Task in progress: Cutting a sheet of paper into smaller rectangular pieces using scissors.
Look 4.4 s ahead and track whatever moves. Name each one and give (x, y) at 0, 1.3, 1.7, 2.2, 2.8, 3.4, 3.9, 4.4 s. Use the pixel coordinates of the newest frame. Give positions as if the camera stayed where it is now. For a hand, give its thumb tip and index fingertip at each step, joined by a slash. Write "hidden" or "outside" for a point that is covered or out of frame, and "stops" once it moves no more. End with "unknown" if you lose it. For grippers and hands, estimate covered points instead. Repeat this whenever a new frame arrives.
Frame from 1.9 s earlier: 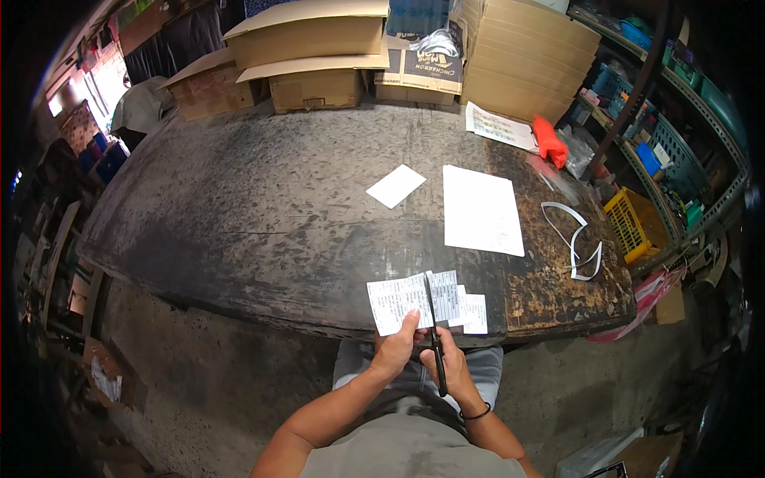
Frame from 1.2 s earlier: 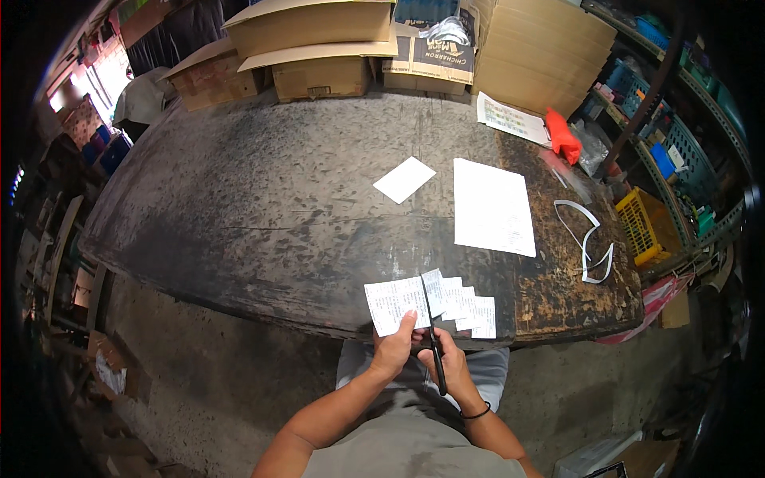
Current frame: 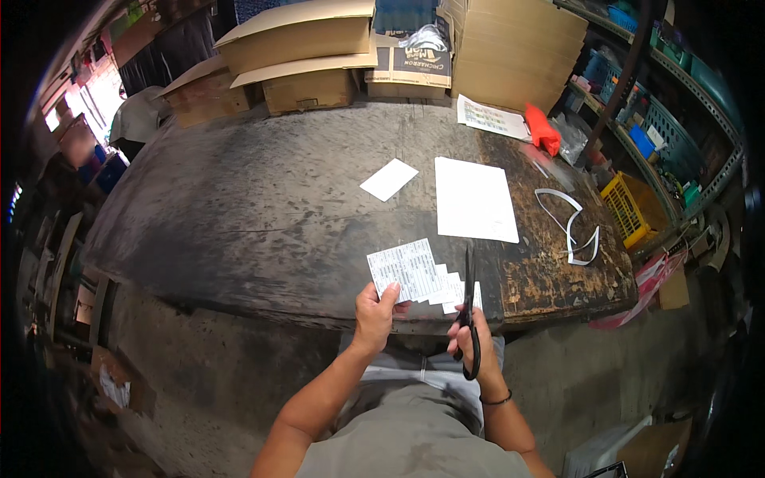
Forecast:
black scissors: (469, 320) (430, 340) stops
right hand: (460, 330)/(457, 309) (415, 350)/(424, 327) (415, 351)/(424, 327) (416, 352)/(425, 327) (413, 353)/(429, 327) stops

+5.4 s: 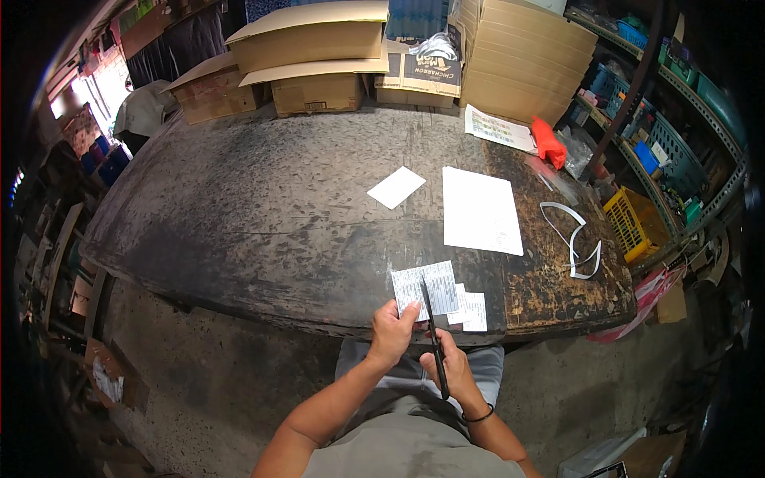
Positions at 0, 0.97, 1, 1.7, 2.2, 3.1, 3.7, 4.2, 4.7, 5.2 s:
black scissors: (435, 343) (432, 342) (432, 342) (430, 340) (429, 339) (422, 336) (488, 330) (528, 292) (530, 293) (527, 284)
printed paper strip: (416, 290) (411, 294) (411, 294) (406, 298) (406, 301) (400, 303) (344, 297) (337, 284) (335, 248) (352, 241)
small printed paper slip: hidden hidden hidden hidden (438, 295) (425, 293) (402, 283) stops
left hand: (416, 303)/(421, 300) (414, 305)/(418, 303) (413, 306)/(417, 304) (412, 308)/(417, 306) (412, 311)/(416, 309) (406, 313)/(411, 311) (344, 303)/(355, 306) (342, 288)/(343, 290) (335, 250)/(337, 255) (354, 243)/(352, 244)
right hand: (419, 355)/(434, 332) (416, 354)/(431, 331) (416, 354)/(430, 330) (415, 351)/(430, 328) (414, 352)/(427, 329) (407, 348)/(420, 329) (467, 329)/(486, 303) (534, 316)/(539, 287) (539, 311)/(539, 286) (535, 292)/(542, 282)

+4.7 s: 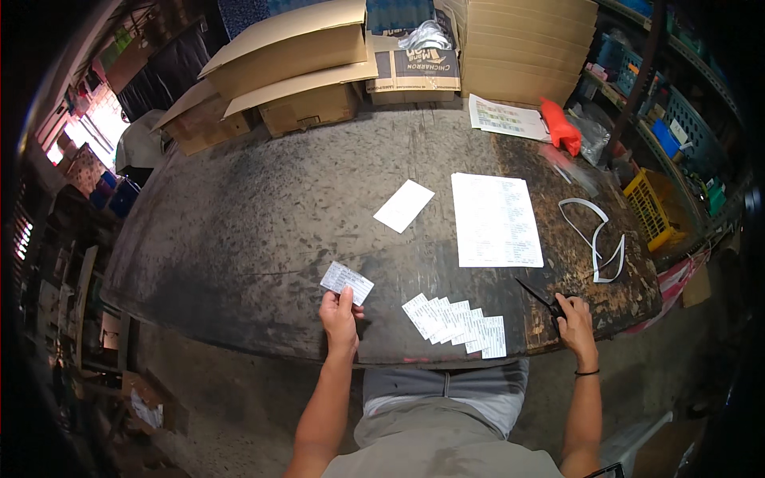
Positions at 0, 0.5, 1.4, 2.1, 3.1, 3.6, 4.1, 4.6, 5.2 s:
printed paper strip: (347, 283) (365, 269) (372, 313) (396, 315) (379, 306) (396, 308) (367, 280) (347, 198) (362, 175)
small printed paper slip: (418, 314) (418, 314) (413, 316) (416, 315) (402, 310) (416, 321) (387, 298) (364, 210) (379, 192)
small printed paper slip: (432, 319) (432, 319) (432, 319) (432, 319) (432, 324) (408, 304) (376, 278) (352, 195) (364, 175)
left hand: (346, 286)/(350, 289) (365, 275)/(363, 276) (363, 316)/(369, 317) (382, 313)/(391, 317) (362, 308)/(368, 308) (376, 306)/(383, 296) (345, 285)/(351, 280) (331, 203)/(336, 205) (350, 180)/(355, 185)
right hand: (561, 320)/(560, 295) (556, 303)/(564, 292) (419, 301)/(417, 292) (394, 293)/(389, 290) (432, 309)/(433, 298) (406, 290)/(402, 286) (483, 287)/(482, 280) (519, 306)/(523, 306) (510, 313)/(520, 309)

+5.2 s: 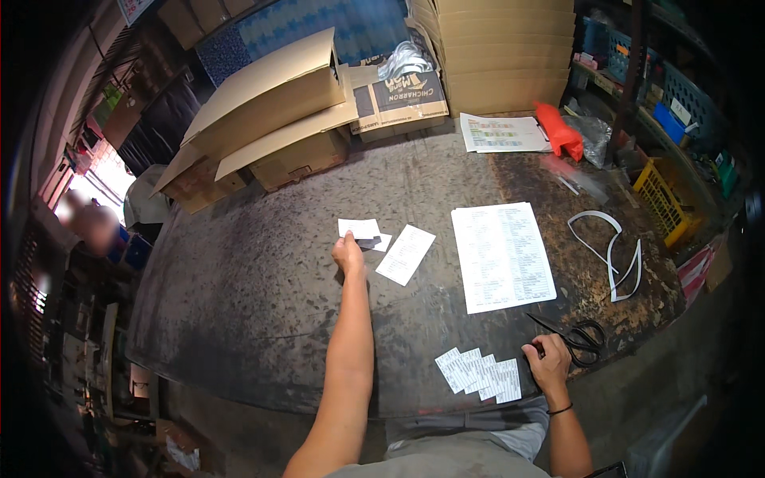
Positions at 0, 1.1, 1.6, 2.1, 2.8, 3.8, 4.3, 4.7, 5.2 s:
small printed paper slip: (452, 369) (457, 369) (464, 380) (470, 375) (453, 370) (428, 373) (411, 371) (402, 371) (364, 375)
small printed paper slip: (472, 370) (472, 370) (477, 377) (481, 374) (465, 369) (444, 371) (434, 372) (424, 371) (383, 379)
small printed paper slip: (489, 376) (489, 376) (489, 376) (489, 375) (482, 370) (469, 361) (469, 361) (463, 358) (425, 369)
small printed paper slip: (507, 380) (507, 380) (507, 380) (511, 379) (518, 362) (519, 363) (519, 362) (519, 369) (519, 369)
left hand: (349, 231)/(355, 235) (461, 368)/(455, 340) (479, 374)/(478, 340) (483, 379)/(479, 356) (461, 364)/(456, 343) (430, 362)/(431, 336) (410, 375)/(415, 352) (404, 387)/(409, 366) (373, 391)/(373, 369)
right hand: (525, 350)/(536, 345) (536, 343)/(539, 340) (523, 389)/(535, 379) (515, 388)/(525, 376) (540, 352)/(536, 341) (542, 352)/(540, 343) (537, 347)/(541, 333) (468, 392)/(471, 368) (443, 403)/(444, 374)

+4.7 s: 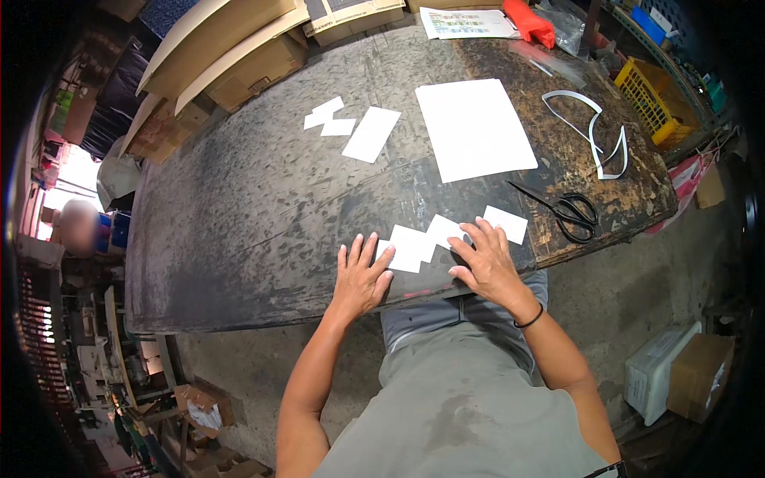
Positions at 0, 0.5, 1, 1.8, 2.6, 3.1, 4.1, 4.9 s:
small printed paper slip: (382, 252) (344, 263) (335, 253) stops
small printed paper slip: (405, 249) (364, 264) (370, 250) (375, 237) (369, 242) stops
small printed paper slip: (446, 232) (407, 248) (405, 250) (426, 248) (430, 244) (432, 242) (428, 247) (426, 246)
small printed paper slip: (506, 225) (506, 225) (506, 225) (506, 225) (501, 224) (491, 229) (479, 243) (479, 243)
left hand: (388, 273)/(391, 249) (357, 282)/(355, 258) (404, 290)/(388, 250) (411, 280)/(392, 242) (380, 276)/(364, 240) (447, 278)/(435, 238) (437, 274)/(410, 233) (439, 275)/(414, 235)
right hand: (457, 270)/(455, 241) (432, 286)/(427, 252) (461, 263)/(462, 220) (449, 291)/(445, 247) (495, 268)/(509, 224) (483, 253)/(501, 213) (536, 164)/(544, 148) (513, 143)/(522, 134)

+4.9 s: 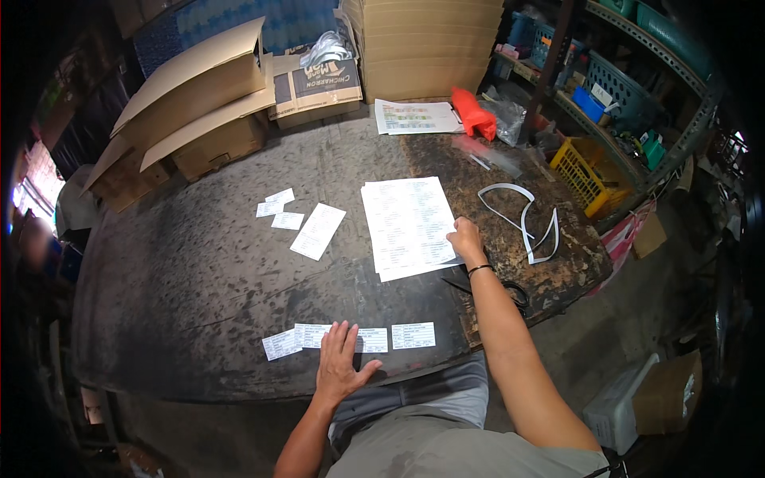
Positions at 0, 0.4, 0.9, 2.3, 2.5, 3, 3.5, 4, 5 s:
printed paper sheet: (411, 223) (416, 226) (416, 226) (416, 226) (416, 226) (415, 226) (415, 218) (421, 211) (448, 251)
left hand: (379, 363)/(354, 328) (365, 354)/(340, 317) (346, 278)/(409, 251) (358, 419)/(354, 410) (343, 421)/(325, 418) (373, 401)/(368, 383) (378, 394)/(374, 378) (377, 391)/(372, 373) (389, 302)/(397, 300)
right hand: (448, 236)/(458, 228) (449, 217)/(460, 210) (488, 259)/(436, 244) (511, 406)/(504, 408) (488, 409)/(485, 409) (451, 252)/(470, 239) (453, 236)/(460, 231) (470, 211)/(473, 210) (502, 196)/(500, 196)

